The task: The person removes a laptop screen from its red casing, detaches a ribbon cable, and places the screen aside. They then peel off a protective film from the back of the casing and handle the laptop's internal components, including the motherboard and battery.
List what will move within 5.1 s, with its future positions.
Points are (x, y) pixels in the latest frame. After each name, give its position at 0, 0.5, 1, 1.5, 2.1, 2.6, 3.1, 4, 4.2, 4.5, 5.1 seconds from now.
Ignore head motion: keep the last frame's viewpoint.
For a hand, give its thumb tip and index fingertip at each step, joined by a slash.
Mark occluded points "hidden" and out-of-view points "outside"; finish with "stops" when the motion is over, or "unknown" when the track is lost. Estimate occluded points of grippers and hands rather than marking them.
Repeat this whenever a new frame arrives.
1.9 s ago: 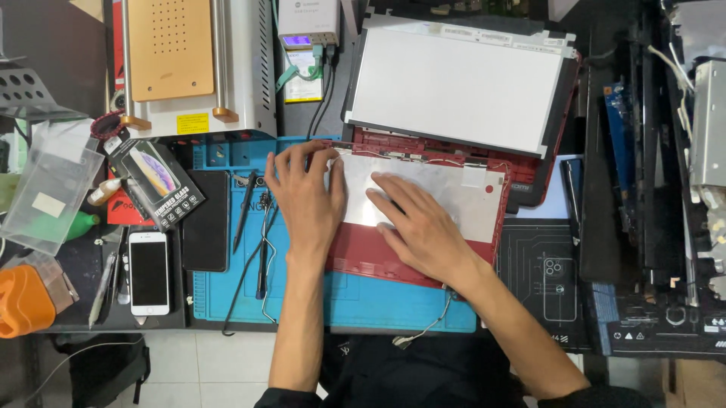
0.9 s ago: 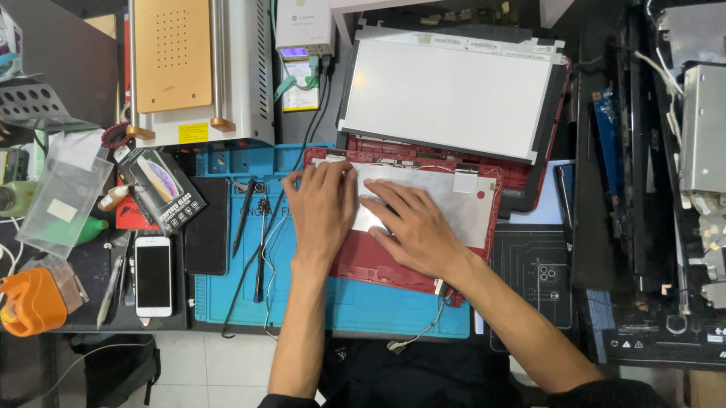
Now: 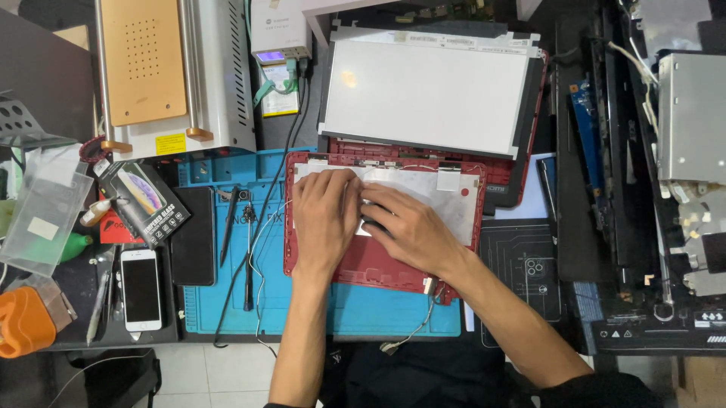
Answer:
thin white antenna wire: (265, 223) (274, 226) (274, 225) (281, 235) (281, 235) (281, 235) (285, 209) (291, 198) (294, 196) (288, 182) (287, 179)
left hand: (355, 182)/(353, 178) (368, 186)/(369, 179) (370, 178)/(368, 176) (378, 202)/(378, 197) (390, 226)/(390, 224) (389, 227)/(385, 232) (411, 187)/(408, 178) (429, 182)/(424, 183) (430, 182)/(426, 182) (428, 183)/(424, 181) (357, 165)/(350, 162)
right hand: (369, 229)/(364, 210) (376, 230)/(367, 210) (406, 211)/(395, 203) (412, 204)/(404, 196) (417, 199)/(412, 189) (418, 202)/(411, 188) (426, 201)/(415, 188) (492, 185)/(498, 181) (492, 185)/(503, 184) (492, 187)/(500, 180) (485, 185)/(495, 181)

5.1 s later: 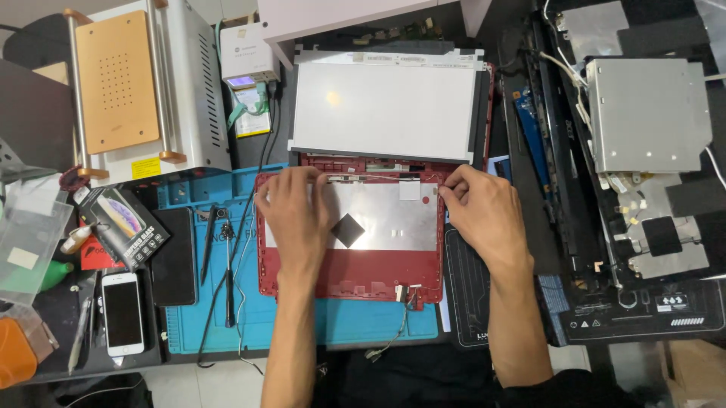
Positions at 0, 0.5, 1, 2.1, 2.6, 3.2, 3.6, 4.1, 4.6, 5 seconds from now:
red laptop lid casing with silver foil: (348, 236) (348, 236) (348, 236) (323, 235) stops
gray display cable with connectors: (407, 304) (407, 304) (407, 304) (391, 293) (392, 287) (391, 286) (390, 288) (385, 286) (385, 284) (388, 281)
thin white antenna wire: (256, 195) (229, 175) (212, 218) (232, 247) stops
left hand: (322, 178)/(316, 176) (230, 174)/(222, 176) (256, 198)/(253, 198) (398, 306)/(375, 304) (383, 298)/(377, 299) (385, 298)/(379, 275) (384, 299)/(383, 286) (375, 296)/(372, 283) (381, 289)/(376, 279) (382, 280)/(380, 271)
right hand: (443, 190)/(452, 185) (437, 192)/(446, 187) (436, 190)/(446, 189) (400, 207)/(397, 193) (393, 227)/(387, 216) stops

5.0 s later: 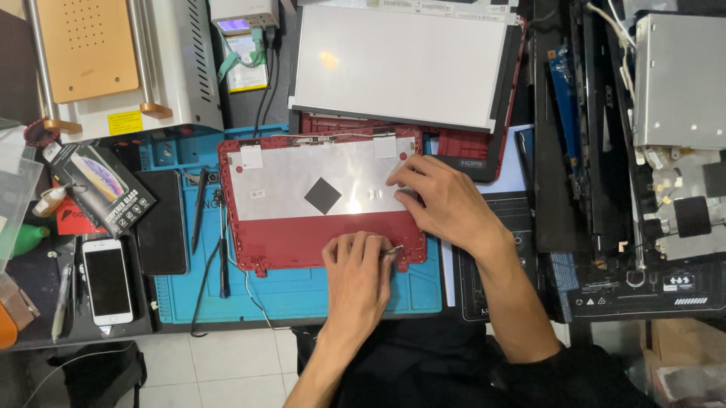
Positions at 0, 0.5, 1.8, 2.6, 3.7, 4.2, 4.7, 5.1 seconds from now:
gray display cable with connectors: (394, 254) (406, 256) (414, 243) (413, 227) (393, 204) (393, 206) (395, 203) (395, 181)
left hand: (388, 255)/(387, 245) (403, 262)/(407, 254) (403, 256)/(406, 249) (411, 243)/(415, 239) (388, 208)/(384, 206) (386, 214)/(381, 214) (391, 213)/(390, 216) (394, 187)/(388, 181)
right hand: (401, 195)/(396, 182) (401, 196)/(397, 181) (413, 190)/(415, 177) (412, 190)/(413, 176) (415, 182)/(406, 156) (413, 186)/(407, 158) (421, 186)/(413, 133) (412, 183)/(412, 139)

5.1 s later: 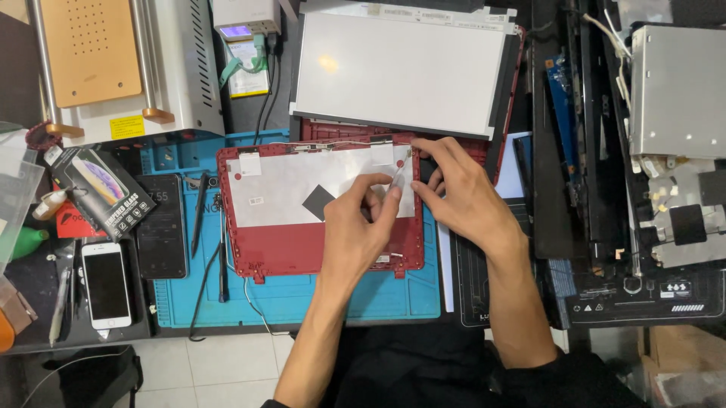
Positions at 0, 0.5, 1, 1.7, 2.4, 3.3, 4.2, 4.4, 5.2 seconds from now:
red laptop lid casing with silver foil: (321, 209) (321, 209) (321, 209) (318, 216) (315, 214) (313, 221) (313, 221) (313, 221) (319, 225)
gray display cable with connectors: (397, 184) (402, 195) (390, 180) (368, 181) (364, 186) (364, 194) (338, 175) (336, 179) (318, 194)
left hand: (395, 190)/(389, 184) (393, 200)/(391, 196) (387, 181)/(386, 184) (363, 179)/(365, 184) (355, 190)/(357, 189) (361, 202)/(360, 203) (336, 169)/(338, 180) (332, 172)/(333, 179) (313, 198)/(318, 197)
right hand: (414, 185)/(414, 142) (413, 184)/(408, 152) (402, 189)/(395, 164) (388, 192)/(377, 160) (385, 192)/(369, 161) (380, 195)/(355, 164) (356, 200)/(349, 188) (354, 214)/(344, 201) (342, 214)/(329, 182)

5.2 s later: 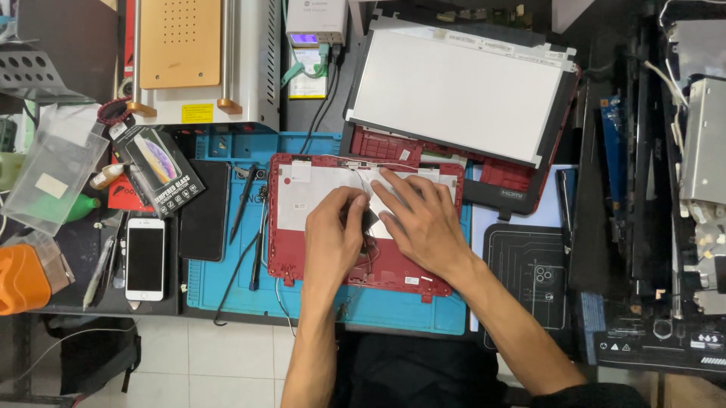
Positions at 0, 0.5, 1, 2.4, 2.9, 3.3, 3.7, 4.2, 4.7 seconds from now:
gray display cable with connectors: (365, 195) (347, 202) (306, 219) (226, 170) (225, 149) stops
thin white antenna wire: (264, 213) (264, 213) (264, 213) (264, 213) (264, 213) (317, 163) (316, 165) (337, 167) (349, 172)
left hand: (361, 197)/(364, 198) (343, 209)/(351, 198) (293, 198)/(304, 205) (217, 167)/(215, 166) (241, 171)/(233, 168) (318, 180)/(317, 162) (307, 186)/(311, 165) (333, 190)/(330, 162) (349, 179)/(346, 165)
right hand: (382, 218)/(376, 184) (383, 218)/(375, 184) (384, 218)/(376, 185) (397, 221)/(388, 200) (410, 209)/(407, 199) (420, 196)/(421, 172) (426, 192)/(428, 171) (437, 185)/(436, 177) (441, 188)/(435, 182)

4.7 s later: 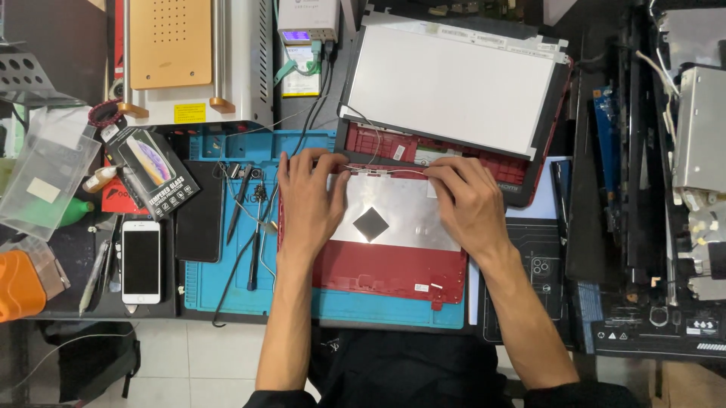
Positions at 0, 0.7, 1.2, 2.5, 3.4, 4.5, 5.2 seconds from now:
thin white antenna wire: (346, 168) (348, 168) (348, 168) (385, 166) (318, 133) (283, 166) (272, 138)
left hand: (346, 175)/(343, 161) (345, 175)/(345, 167) (345, 174)/(344, 169) (387, 172)/(388, 163) (319, 138)/(313, 131) (274, 166)/(270, 158) (271, 159)/(265, 158)
right hand: (437, 181)/(431, 175) (435, 178)/(434, 173) (427, 184)/(428, 181) (436, 183)/(440, 159) (449, 170)/(452, 170) (436, 175)/(436, 167) (426, 187)/(428, 166)

